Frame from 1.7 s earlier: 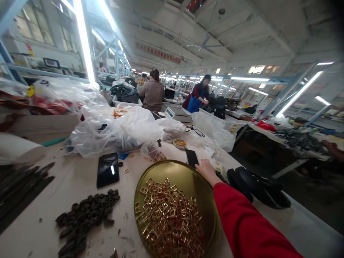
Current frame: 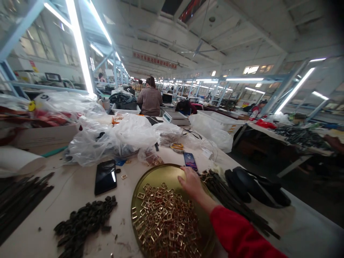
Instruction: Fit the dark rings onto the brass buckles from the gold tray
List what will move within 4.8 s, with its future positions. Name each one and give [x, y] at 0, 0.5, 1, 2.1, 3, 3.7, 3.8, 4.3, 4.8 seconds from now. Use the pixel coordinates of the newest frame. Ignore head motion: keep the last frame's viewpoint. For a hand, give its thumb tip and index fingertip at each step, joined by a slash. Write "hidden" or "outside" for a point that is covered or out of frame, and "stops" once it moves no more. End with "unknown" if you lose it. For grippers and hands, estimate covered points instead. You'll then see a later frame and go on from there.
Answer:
small dark ring: hidden hidden hidden [83, 244] outside outside outside outside outside
right hand: [180, 177]/[180, 170] outside outside [88, 239]/[86, 244] outside outside outside outside outside

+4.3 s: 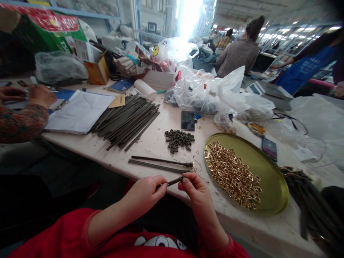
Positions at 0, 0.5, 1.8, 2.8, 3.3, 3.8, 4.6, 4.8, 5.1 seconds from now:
dark slotted strap: [168, 184] [172, 188] [176, 165] [164, 172] [166, 174] [165, 176] [165, 179] stops
small dark ring: [181, 179] [174, 187] hidden hidden hidden hidden hidden hidden hidden
brass buckle: hidden hidden [189, 166] [171, 180] [173, 178] [172, 180] [172, 180] [173, 181] [173, 183]
left hand: [167, 185]/[165, 195] [173, 190]/[169, 200] [178, 166]/[175, 175] [171, 176]/[167, 180] [170, 176]/[166, 180] [169, 178]/[167, 183] [171, 183]/[169, 188] stops
right hand: [184, 179]/[184, 177] [178, 185]/[179, 184] [191, 164]/[188, 166] [173, 176]/[173, 181] [171, 179]/[173, 182] [174, 180]/[173, 180] [174, 184]/[174, 186] [174, 185]/[173, 188] [177, 187]/[171, 190]

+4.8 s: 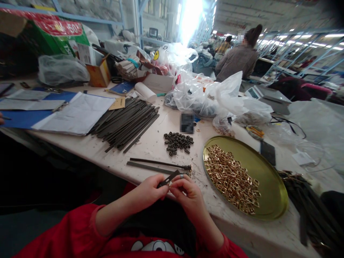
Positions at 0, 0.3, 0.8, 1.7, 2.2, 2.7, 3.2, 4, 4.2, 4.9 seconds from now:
dark slotted strap: [163, 183] [163, 183] [163, 186] [164, 187] [168, 183] [162, 189] [161, 193] [159, 186] [159, 186] [162, 190]
brass buckle: [170, 184] [171, 186] [170, 189] [174, 188] [176, 182] [167, 189] [165, 193] [164, 187] [163, 187] [166, 191]
left hand: [169, 188]/[166, 192] [169, 187]/[166, 192] [168, 191]/[166, 196] [170, 188]/[167, 196] [168, 187]/[165, 196] [170, 190]/[167, 193] [171, 194]/[165, 196] [165, 188]/[165, 187] [164, 188]/[163, 189] [168, 192]/[164, 193]
right hand: [172, 188]/[171, 191] [175, 190]/[169, 193] [175, 193]/[169, 194] [178, 189]/[176, 193] [178, 181]/[179, 180] [170, 185]/[169, 188] [168, 190]/[169, 190] [165, 186]/[164, 184] [164, 188]/[165, 185] [170, 189]/[171, 192]

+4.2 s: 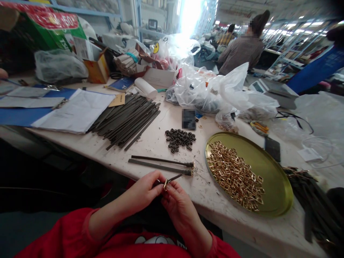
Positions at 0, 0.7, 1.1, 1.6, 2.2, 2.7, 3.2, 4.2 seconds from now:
dark slotted strap: [161, 183] [164, 188] [167, 188] [168, 189] [170, 189] [168, 186] [168, 190] [163, 185]
brass buckle: [166, 185] [169, 189] [171, 189] [170, 190] [173, 190] [172, 188] [173, 187] [168, 186]
left hand: [166, 186]/[166, 187] [171, 190]/[166, 191] [173, 190]/[168, 192] [173, 190]/[170, 194] [173, 188]/[168, 191] [168, 185]/[163, 190] [169, 194]/[170, 197] [168, 184]/[164, 189]
right hand: [167, 186]/[167, 183] [173, 187]/[173, 190] [171, 189]/[172, 188] [173, 189]/[173, 190] [173, 188]/[177, 190] [176, 184]/[176, 190] [174, 186]/[176, 188] [171, 191]/[174, 187]

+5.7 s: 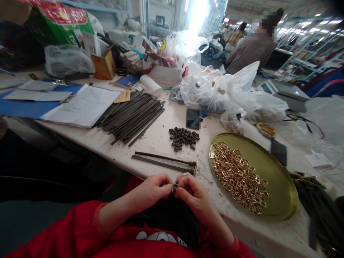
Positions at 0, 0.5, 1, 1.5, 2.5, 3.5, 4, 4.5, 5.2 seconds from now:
dark slotted strap: [171, 188] [169, 187] [167, 181] [167, 186] [170, 181] [169, 165] [170, 160] [170, 165] [170, 163]
brass buckle: [175, 188] [174, 187] [173, 181] [173, 188] [176, 187] [175, 166] [175, 159] [177, 163] [175, 168]
small dark ring: hidden hidden hidden hidden hidden [189, 141] [184, 151] [181, 163] [175, 164]
left hand: [177, 187]/[170, 192] [173, 188]/[171, 194] [175, 182]/[173, 183] [168, 186]/[171, 177] [170, 186]/[181, 170] [176, 164]/[174, 168] [174, 160]/[170, 166] [175, 165]/[175, 169] [170, 163]/[173, 165]
right hand: [176, 190]/[180, 194] [176, 189]/[178, 187] [178, 188]/[173, 179] [179, 188]/[175, 180] [180, 182]/[180, 172] [191, 144]/[189, 143] [184, 151]/[184, 150] [182, 164]/[183, 161] [175, 165]/[180, 159]

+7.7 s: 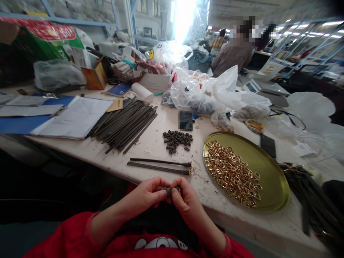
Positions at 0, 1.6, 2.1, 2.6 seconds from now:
dark slotted strap: [166, 191] [160, 162] [153, 162] [153, 162]
brass buckle: [177, 190] [182, 163] stops
left hand: [172, 192]/[171, 195] [156, 154]/[157, 150] [128, 121]/[125, 119] [130, 125]/[133, 125]
right hand: [172, 189]/[172, 191] [180, 170]/[181, 160] unknown

